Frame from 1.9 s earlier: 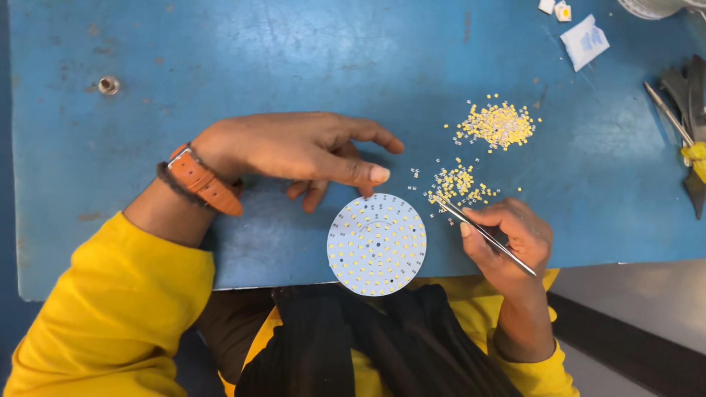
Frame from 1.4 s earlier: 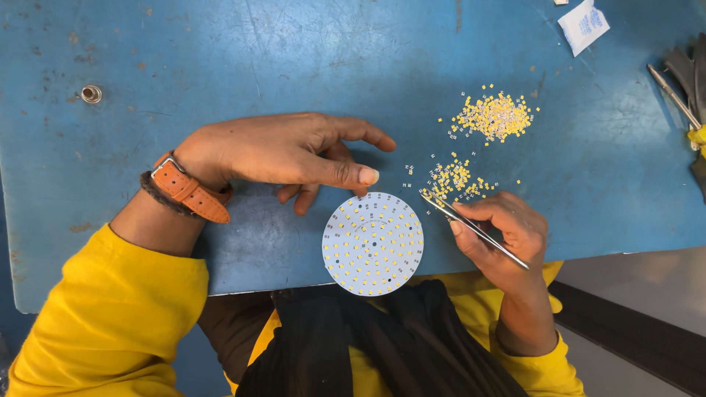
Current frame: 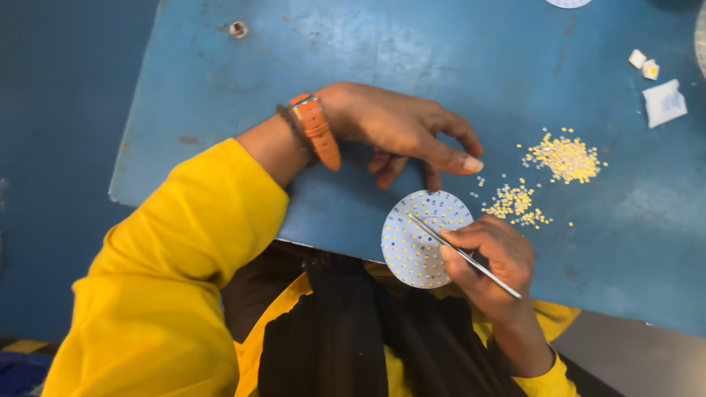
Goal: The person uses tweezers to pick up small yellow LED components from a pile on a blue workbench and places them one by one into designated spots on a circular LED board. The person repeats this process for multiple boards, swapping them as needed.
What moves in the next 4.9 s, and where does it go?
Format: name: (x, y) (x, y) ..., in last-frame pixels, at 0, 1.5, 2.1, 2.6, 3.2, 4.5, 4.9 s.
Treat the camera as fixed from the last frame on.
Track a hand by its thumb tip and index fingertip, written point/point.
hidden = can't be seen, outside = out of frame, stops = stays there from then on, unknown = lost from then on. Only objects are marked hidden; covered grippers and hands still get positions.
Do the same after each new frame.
metal tweezers: (466, 256) (517, 268) (454, 259) (443, 254) (539, 245) (515, 245) (459, 259)
left hand: (473, 168)/(470, 155) (449, 181)/(461, 159) (465, 175)/(468, 153) (470, 174)/(469, 152) (448, 179)/(455, 156) (449, 184)/(458, 160) (466, 173)/(469, 154)
right hand: (445, 249)/(454, 237) (491, 248)/(506, 242) (430, 248)/(440, 237) (418, 248)/(426, 231) (524, 223)/(531, 218) (498, 227)/(511, 220) (437, 258)/(444, 239)

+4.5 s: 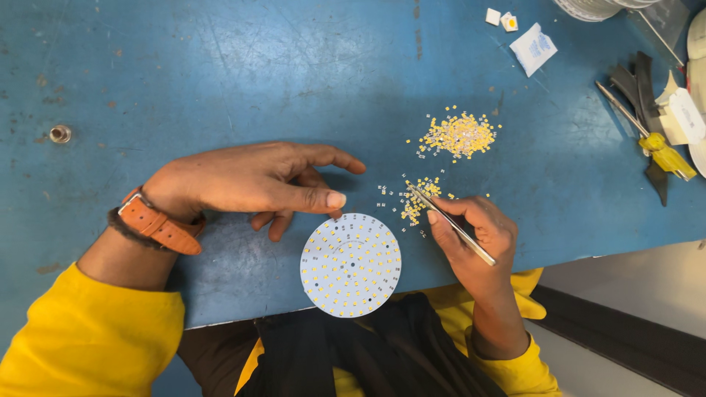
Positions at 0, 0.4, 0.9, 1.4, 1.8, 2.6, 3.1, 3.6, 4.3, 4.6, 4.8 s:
metal tweezers: (452, 225) (403, 260) (405, 259) (478, 218) (479, 222) (469, 214) (388, 259) (388, 261) (339, 201) (352, 199) (344, 215)
left hand: (346, 205)/(366, 167) (359, 188)/(374, 157) (362, 188)/(374, 154) (350, 201)/(365, 164) (351, 202)/(364, 165) (345, 203)/(367, 164) (363, 185)/(375, 157) (363, 186)/(374, 154) (275, 76)/(310, 70) unknown
right hand: (432, 213)/(441, 202) (383, 266)/(382, 246) (382, 264)/(386, 244) (454, 203)/(462, 198) (448, 205)/(457, 194) (449, 206)/(455, 193) (365, 266)/(365, 244) (367, 268)/(368, 247) (323, 213)/(319, 193) (326, 210)/(325, 194) (325, 219)/(327, 207)

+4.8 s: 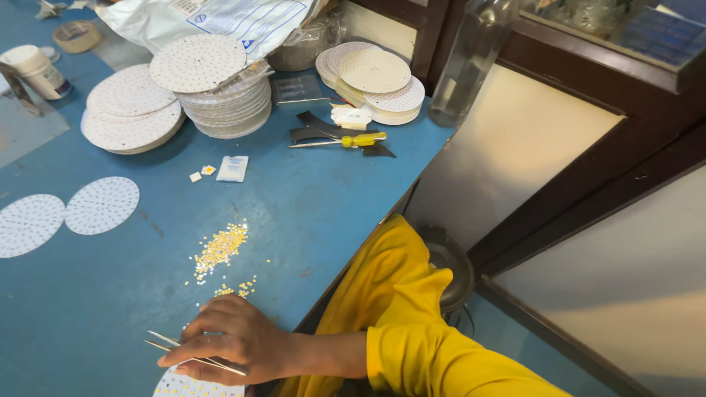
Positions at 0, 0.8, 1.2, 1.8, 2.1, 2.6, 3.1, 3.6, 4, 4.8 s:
metal tweezers: (196, 355) (275, 266) (283, 240) (309, 250) (271, 304) (303, 215) (325, 301) (316, 292) (309, 297) (311, 341)
round white LED board: hidden (137, 396) (145, 382) (148, 383) (148, 383) (163, 390) stops
right hand: (184, 372)/(172, 364) (247, 276)/(237, 265) (263, 248)/(258, 238) (301, 254)/(286, 262) (265, 315)/(258, 329) (288, 213)/(276, 205) (312, 311)/(306, 296) (300, 299)/(301, 289) (293, 307)/(294, 293) (293, 341)/(293, 330)

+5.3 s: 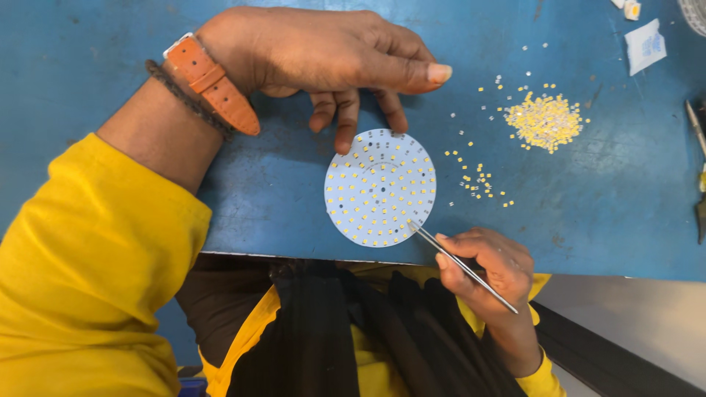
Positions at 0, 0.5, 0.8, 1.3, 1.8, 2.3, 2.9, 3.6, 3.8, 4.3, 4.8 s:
metal tweezers: (463, 267) (511, 242) (503, 246) (502, 238) (474, 267) (482, 262) (503, 219) (489, 255) (478, 271) (459, 284) (504, 259)
left hand: (436, 78)/(426, 77) (427, 81)/(433, 81) (425, 84)/(431, 78) (424, 86)/(430, 79) (427, 85)/(427, 80) (428, 91)/(434, 81) (437, 118)/(442, 106) (444, 121)/(442, 112) (446, 121)/(446, 111) (442, 124)/(441, 113) (424, 130)/(433, 113)
right hand: (438, 254)/(448, 241) (488, 228)/(499, 217) (478, 231)/(489, 218) (479, 228)/(490, 213) (449, 253)/(459, 245) (461, 250)/(469, 235) (479, 207)/(489, 192) (461, 250)/(467, 234) (450, 268)/(457, 250) (435, 266)/(447, 257) (480, 240)/(489, 232)

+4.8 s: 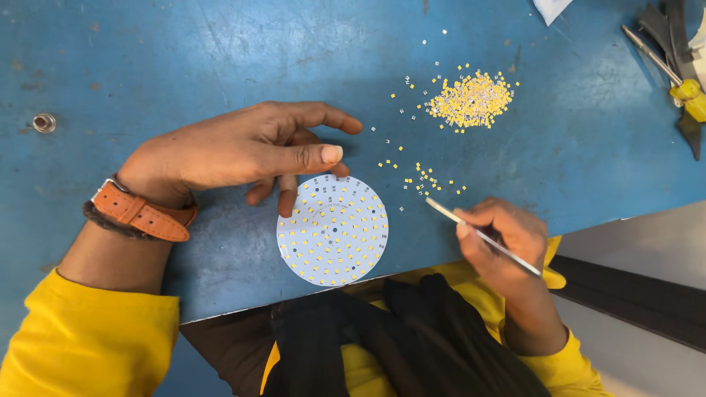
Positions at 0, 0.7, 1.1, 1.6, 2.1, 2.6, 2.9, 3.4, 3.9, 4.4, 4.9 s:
metal tweezers: (483, 237) (483, 230) (455, 266) (484, 248) (493, 227) (501, 224) (504, 220) (471, 250) (461, 247) (480, 243) (424, 208)
left hand: (336, 156)/(360, 128) (334, 158)/(357, 129) (341, 156)/(358, 124) (336, 160)/(361, 128) (328, 164)/(354, 131) (328, 166)/(355, 131) (330, 166)/(356, 131) (342, 166)/(360, 129) (341, 163)/(356, 127) (245, 80)/(287, 98) outside/(226, 13)
right hand: (455, 225)/(461, 215) (459, 228)/(463, 211) (427, 265)/(429, 248) (458, 246)/(460, 227) (468, 223)/(474, 205) (473, 212)/(480, 200) (476, 209)/(483, 195) (446, 256)/(443, 239) (439, 251)/(436, 232) (475, 236)/(458, 244) (415, 201)/(412, 215)

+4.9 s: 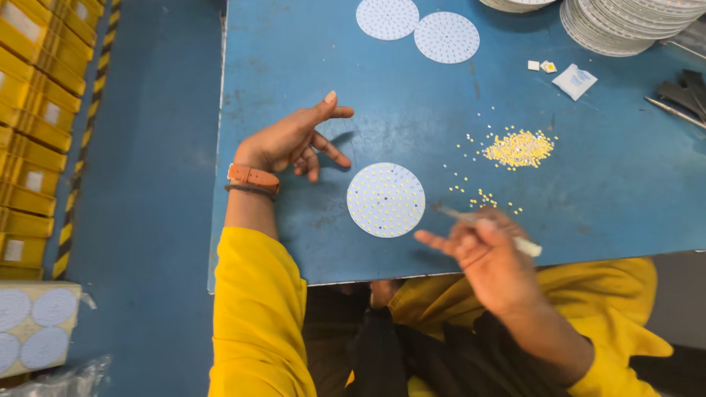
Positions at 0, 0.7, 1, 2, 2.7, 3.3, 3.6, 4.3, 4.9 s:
metal tweezers: (490, 228) (467, 230) (531, 262) (593, 219) (549, 252) (551, 249) (515, 278) (500, 256) (515, 225)
round white LED board: (386, 200) (380, 202) (394, 220) (396, 221) stops
left hand: (338, 96)/(352, 112) (340, 97)/(361, 112) (371, 114)/(391, 132) (395, 129)/(415, 142) (411, 140)/(425, 160) (414, 140)/(429, 156) (427, 146)/(436, 157) (425, 149)/(435, 163) (403, 151)/(417, 158)
right hand: (482, 224)/(480, 235) (467, 225)/(464, 235) (523, 260)/(510, 260) (581, 215)/(565, 211) (523, 247)/(528, 235) (526, 246)/(532, 235) (493, 273)/(496, 259) (482, 263)/(479, 247) (493, 220)/(498, 207)

